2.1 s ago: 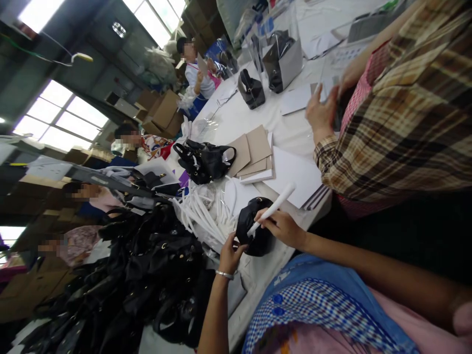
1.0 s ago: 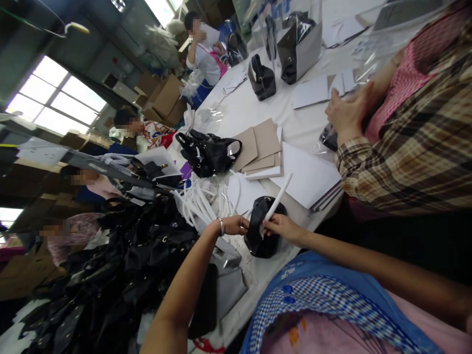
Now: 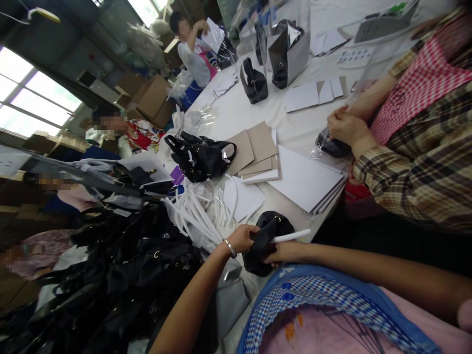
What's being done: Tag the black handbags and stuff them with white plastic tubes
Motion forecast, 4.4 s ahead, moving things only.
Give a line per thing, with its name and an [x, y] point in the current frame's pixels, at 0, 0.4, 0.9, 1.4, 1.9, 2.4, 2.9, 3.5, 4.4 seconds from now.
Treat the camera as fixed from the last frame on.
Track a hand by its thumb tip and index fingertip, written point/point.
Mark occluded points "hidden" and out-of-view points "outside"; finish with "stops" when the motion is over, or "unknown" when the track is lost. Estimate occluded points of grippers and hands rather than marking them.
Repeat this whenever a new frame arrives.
small black handbag: [268, 242] [266, 243] [261, 243] [259, 243] [263, 242] [261, 240] [258, 240] [263, 231] [263, 226]
white plastic tube: [288, 237] [274, 244] [243, 245] [238, 246] [251, 245] [249, 246] [247, 247] hidden [253, 232]
left hand: [266, 248]/[266, 242] [255, 248]/[254, 250] [250, 243]/[251, 245] [245, 246]/[245, 237] [255, 239]/[260, 239] [259, 237]/[273, 237] [253, 261]/[250, 243] [272, 270]/[263, 249] [266, 251]/[264, 240]
right hand: [267, 264]/[263, 259] [275, 235]/[273, 247] [252, 240]/[253, 246] unknown

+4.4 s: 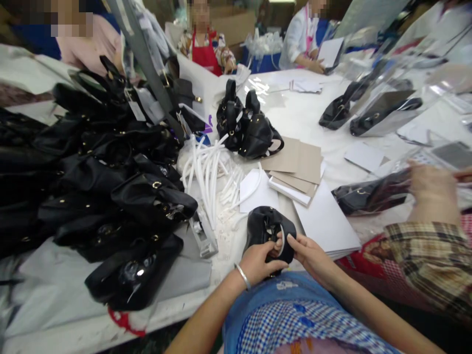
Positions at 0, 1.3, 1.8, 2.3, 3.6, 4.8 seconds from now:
small black handbag: [269, 236] [290, 113] stops
small black handbag: [252, 106] [252, 106] [260, 106] [286, 97] [263, 256] [269, 267]
right hand: [290, 238]/[280, 238] [292, 94]/[300, 89] [258, 87]/[257, 88] [315, 20]/[309, 32] [288, 248]/[286, 238] [276, 265]/[268, 253]

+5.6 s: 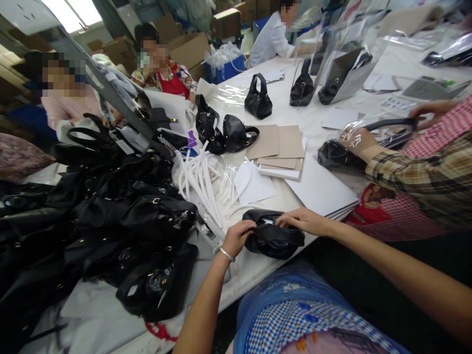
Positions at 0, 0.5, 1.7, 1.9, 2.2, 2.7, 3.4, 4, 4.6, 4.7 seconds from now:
small black handbag: [273, 234] [267, 223] [280, 223] [280, 223] [280, 223] [280, 223] [280, 223] [278, 222] stops
white hang tag with string: hidden hidden hidden hidden hidden [238, 251] [254, 250] [294, 272] [293, 265] [292, 264]
left hand: [253, 231]/[258, 228] [251, 205]/[256, 203] [239, 233]/[235, 229] [239, 233]/[236, 229] [240, 250]/[234, 237] [233, 252]/[229, 240] [254, 241]/[256, 239] [258, 232]/[255, 223] [258, 229]/[259, 224] [258, 229]/[259, 224]
right hand: [283, 221]/[277, 227] [280, 213]/[272, 204] [275, 274]/[270, 271] [268, 264]/[264, 262] [254, 256]/[251, 250] [242, 248]/[243, 248] [258, 252]/[253, 246] [266, 239]/[264, 237] [264, 236]/[262, 231] [265, 236]/[262, 230]

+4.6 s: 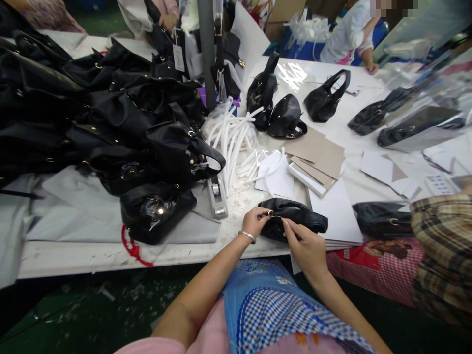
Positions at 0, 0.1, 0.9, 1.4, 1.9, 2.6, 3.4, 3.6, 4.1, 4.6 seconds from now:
white hang tag with string: [296, 264] [294, 262] [274, 250] [276, 229] [279, 230] stops
left hand: [270, 217]/[272, 213] [270, 217]/[273, 213] [261, 216]/[262, 217] [275, 217]/[274, 217] [280, 229]/[280, 228] stops
right hand: [287, 226]/[282, 220] [286, 226]/[281, 220] [278, 241]/[275, 227] [280, 238]/[275, 234] [286, 234]/[283, 229] stops

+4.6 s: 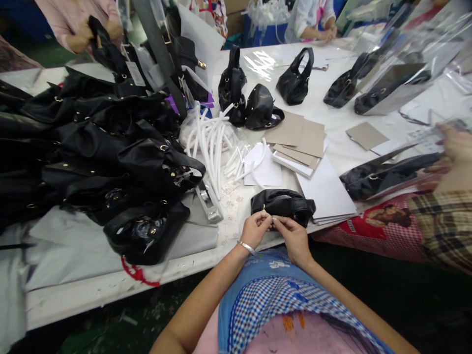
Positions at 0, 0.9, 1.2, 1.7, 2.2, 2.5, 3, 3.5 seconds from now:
white hang tag with string: [271, 219] [263, 217] [267, 225] [296, 221] [296, 216] [294, 215] [294, 213] [289, 202]
left hand: [273, 218]/[273, 221] [266, 223]/[261, 207] [276, 227]/[265, 218] [281, 214]/[279, 211] [278, 210]/[275, 201] [280, 224]/[291, 217] [283, 220]/[283, 213] [282, 207]/[285, 201]
right hand: [276, 221]/[274, 217] [279, 225]/[275, 221] [278, 242]/[277, 224] [308, 229]/[302, 224] [306, 218]/[299, 215] [303, 219]/[294, 214] [306, 220]/[309, 214] [282, 218]/[284, 206]

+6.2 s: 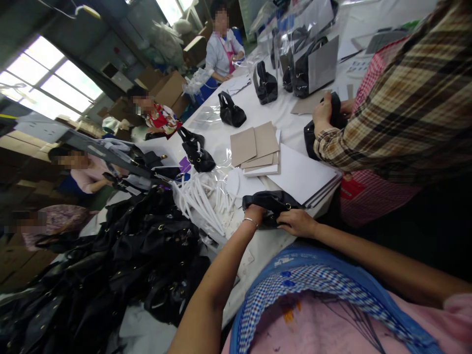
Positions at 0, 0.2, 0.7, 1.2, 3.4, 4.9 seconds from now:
small black handbag: [271, 208] [271, 211] [272, 212] [268, 216] [274, 222] [285, 238]
white hang tag with string: hidden hidden [265, 218] [267, 208] hidden hidden
left hand: [262, 211]/[264, 211] [266, 222]/[271, 219] [247, 207]/[250, 204] [263, 214]/[267, 212] [270, 202]/[270, 194] [275, 232]/[273, 222]
right hand: [280, 225]/[277, 223] [288, 219]/[280, 215] [283, 226]/[273, 217] [279, 229]/[272, 221] [287, 216]/[290, 201] [282, 225]/[276, 223]

